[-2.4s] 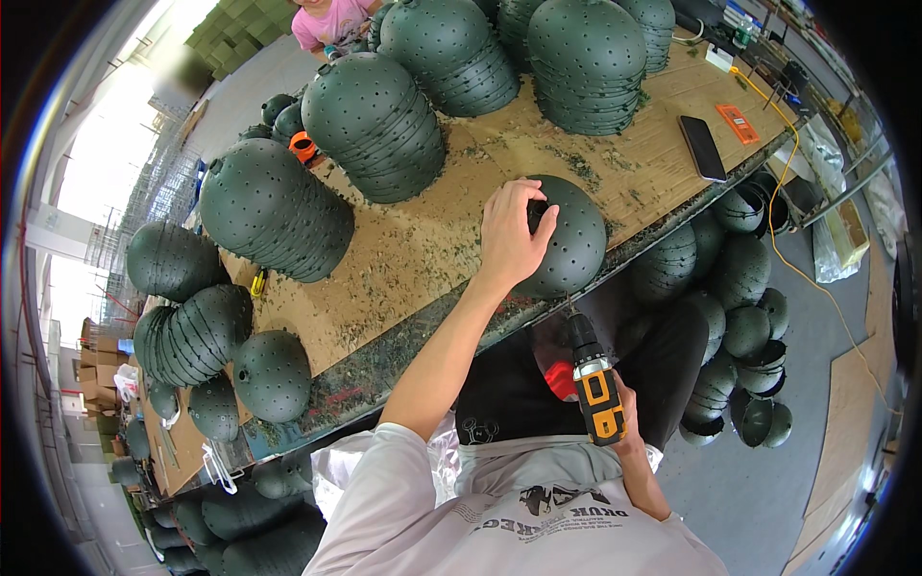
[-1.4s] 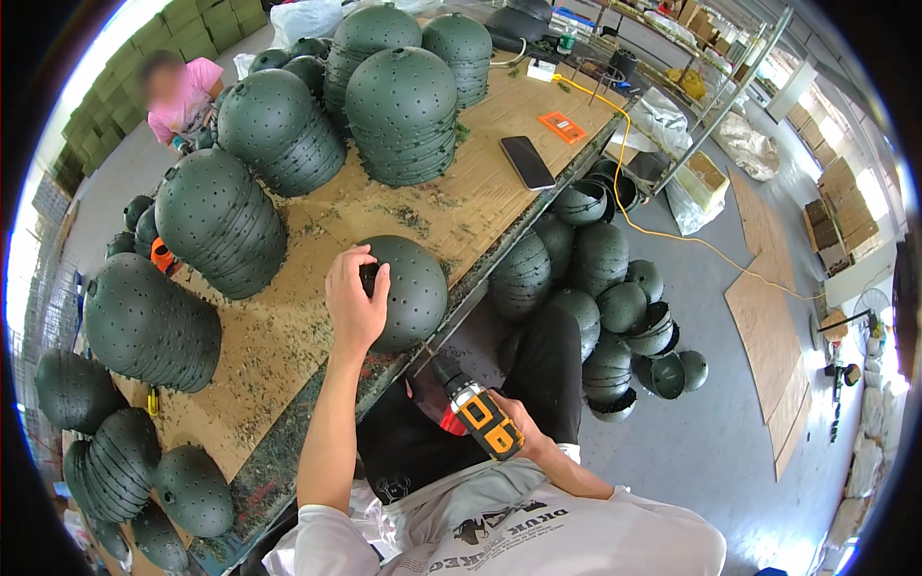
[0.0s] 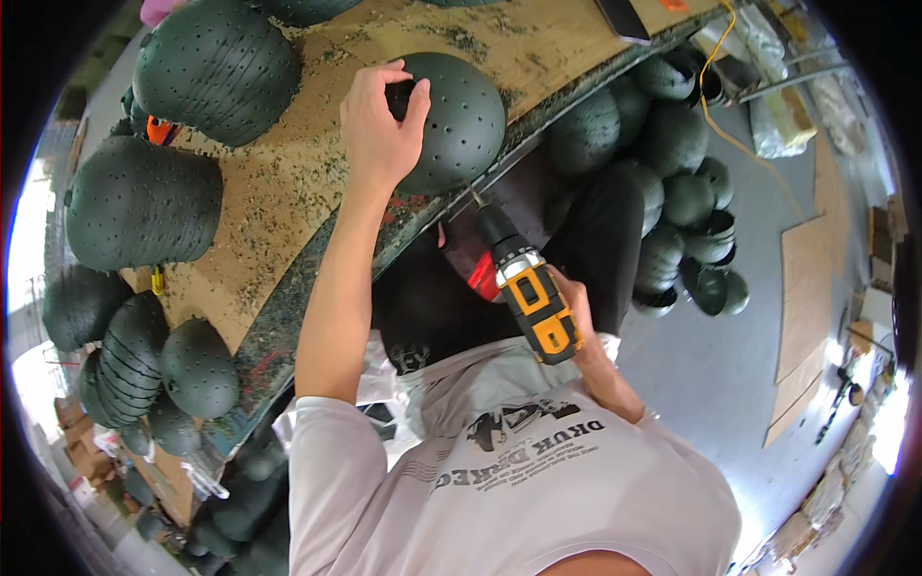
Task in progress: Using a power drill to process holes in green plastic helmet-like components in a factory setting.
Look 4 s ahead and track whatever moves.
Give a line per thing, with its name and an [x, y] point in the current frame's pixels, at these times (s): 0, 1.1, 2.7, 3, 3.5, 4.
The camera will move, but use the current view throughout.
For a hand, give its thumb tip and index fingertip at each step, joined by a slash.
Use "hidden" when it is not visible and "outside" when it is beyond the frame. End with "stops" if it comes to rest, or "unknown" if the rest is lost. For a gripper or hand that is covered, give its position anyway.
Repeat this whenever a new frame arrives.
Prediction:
green perforated plastic dome shell: [444, 124] [436, 125] [453, 77] [459, 79] [451, 69] [443, 46]
yellow and black cordless drill: [532, 298] [592, 311] [663, 245] stops
left hand: [428, 87]/[406, 80] [412, 75]/[391, 71] [409, 124]/[423, 136] [424, 127]/[430, 140] [403, 128]/[422, 134] [431, 82]/[423, 82]
right hand: [520, 302]/[523, 279] [570, 319]/[575, 289] [648, 260]/[640, 231] stops

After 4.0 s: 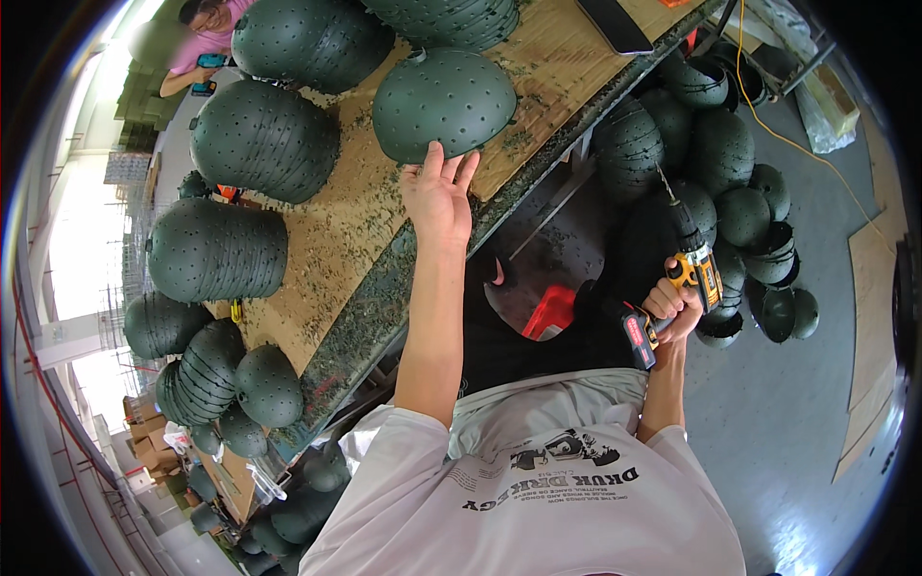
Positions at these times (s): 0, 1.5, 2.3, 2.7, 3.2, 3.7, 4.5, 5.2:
green perforated plastic dome shell: [442, 105] [387, 124] [370, 149] [355, 170] [302, 243] [291, 246] [285, 240] [387, 290]
yellow and black cordless drill: [696, 274] [687, 267] [686, 269] [686, 274] [526, 88] [474, 81] [457, 87] [457, 87]
left hand: [437, 142]/[433, 141] [374, 157]/[373, 155] [359, 186]/[358, 180] [333, 209]/[335, 203] [298, 282]/[302, 274] [285, 276]/[294, 272] [284, 265]/[291, 253] [282, 313]/[293, 281]
right hand: [684, 289]/[673, 260] [687, 283]/[674, 256] [690, 283]/[677, 256] [688, 286]/[674, 257] [518, 110]/[515, 71] [486, 111]/[484, 76] [561, 208]/[555, 173] [350, 221]/[342, 206]

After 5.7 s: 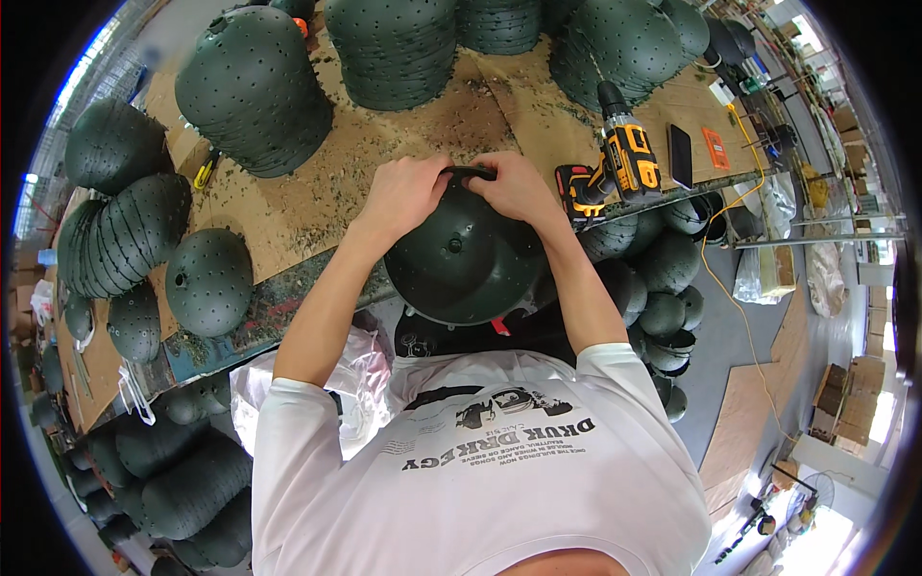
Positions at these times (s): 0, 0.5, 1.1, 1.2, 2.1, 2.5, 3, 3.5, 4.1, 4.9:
green perforated plastic dome shell: [462, 251] [462, 244] [457, 242] [457, 243] [446, 248] [444, 246] [440, 245] [442, 247] [435, 246] [445, 237]
left hand: [444, 180]/[444, 172] [444, 176]/[440, 168] [444, 177]/[436, 166] [443, 178]/[436, 166] [429, 178]/[431, 167] stops
right hand: [468, 181]/[471, 170] [464, 176]/[469, 160] [460, 175]/[465, 162] [459, 176]/[465, 162] [446, 183]/[446, 167] [447, 180]/[443, 161] [444, 183]/[442, 165] [442, 185]/[442, 167] [463, 189]/[469, 165] [572, 163]/[587, 158]

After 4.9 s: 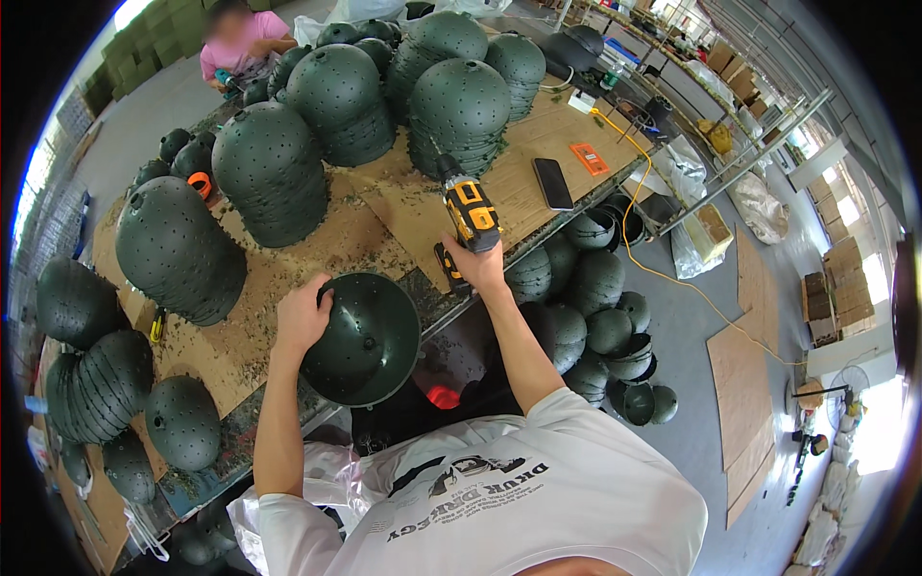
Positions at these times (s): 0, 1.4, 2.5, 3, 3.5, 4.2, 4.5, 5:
green perforated plastic dome shell: [360, 340] [412, 278] [410, 295] [412, 293] [403, 293] [396, 292] [420, 303] [368, 278]
yellow and black cordless drill: [470, 210] [468, 351] [447, 340] [448, 338] [437, 337] [432, 338] [430, 331] [475, 367]
left hand: [331, 291]/[330, 280] [353, 287]/[342, 280] [358, 295]/[354, 279] [361, 299]/[360, 287] [358, 302]/[355, 292] [357, 301]/[353, 295] [368, 309]/[364, 296] [334, 299]/[325, 284]
right hand: [445, 236]/[458, 226] [442, 384]/[431, 361] [426, 378]/[418, 360] [426, 375]/[419, 359] [418, 375]/[417, 366] [416, 375]/[413, 364] [411, 373]/[411, 361] [453, 403]/[453, 400]

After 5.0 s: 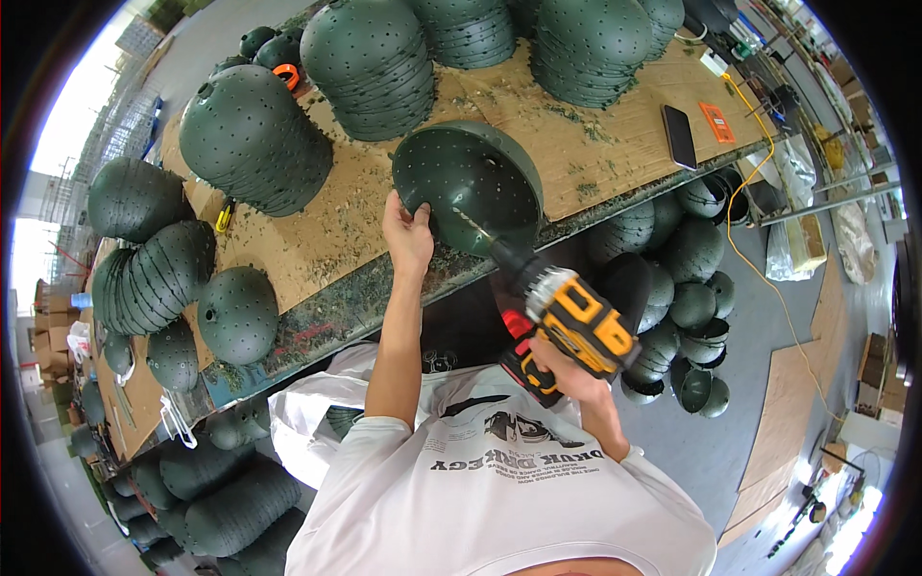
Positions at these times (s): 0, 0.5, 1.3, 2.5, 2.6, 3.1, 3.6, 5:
green perforated plastic dome shell: [467, 189] [448, 232] [469, 271] [535, 231] [526, 227] [527, 240] [506, 225] [487, 185]
yellow and black cordless drill: [576, 317] [658, 179] [628, 132] stops
left hand: [425, 205]/[417, 188] [394, 221]/[394, 211] [412, 226]/[413, 220] [473, 240]/[471, 219] [476, 235]/[462, 205] [455, 298]/[482, 260] [458, 263]/[479, 272] [443, 222]/[460, 221]
right hand: [534, 344]/[534, 340] [616, 184]/[614, 178] [594, 153]/[596, 144] [562, 268]/[582, 210] [562, 256]/[586, 206] [570, 240]/[597, 208] [557, 229]/[577, 193] [532, 222]/[525, 221]

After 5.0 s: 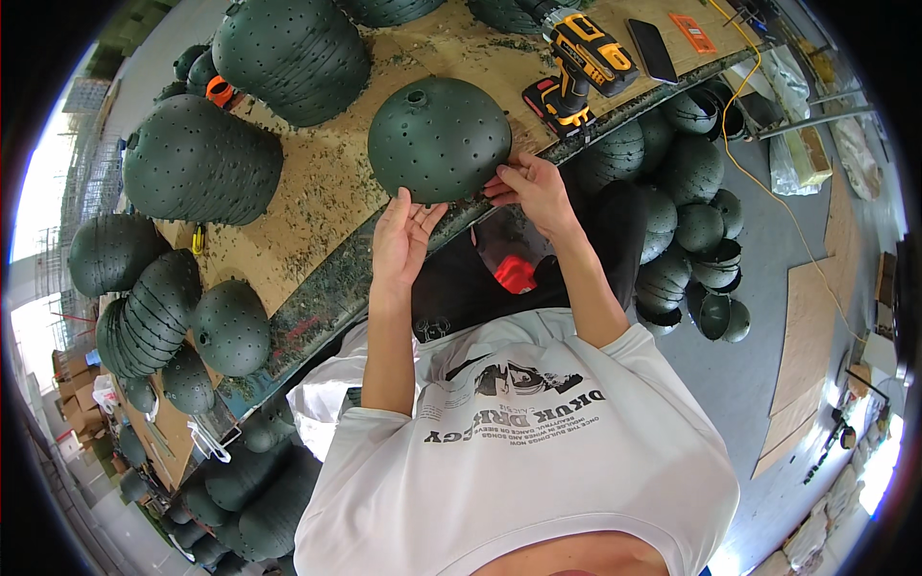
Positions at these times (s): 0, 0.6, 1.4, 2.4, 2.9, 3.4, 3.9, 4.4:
yellow and black cordless drill: [588, 50] [588, 50] [599, 54] [583, 280] [573, 284] [571, 287] stops
left hand: [401, 189]/[421, 182] [430, 200]/[382, 162] [463, 193]/[403, 145] [463, 67]/[439, 79] [460, 86]/[447, 86] stops
right hand: [499, 167]/[493, 167] [514, 170]/[515, 161] [562, 65]/[564, 76] [554, 293]/[556, 281] [549, 291]/[547, 290] [548, 291]/[551, 276] [546, 292]/[552, 277] [545, 298]/[554, 281]

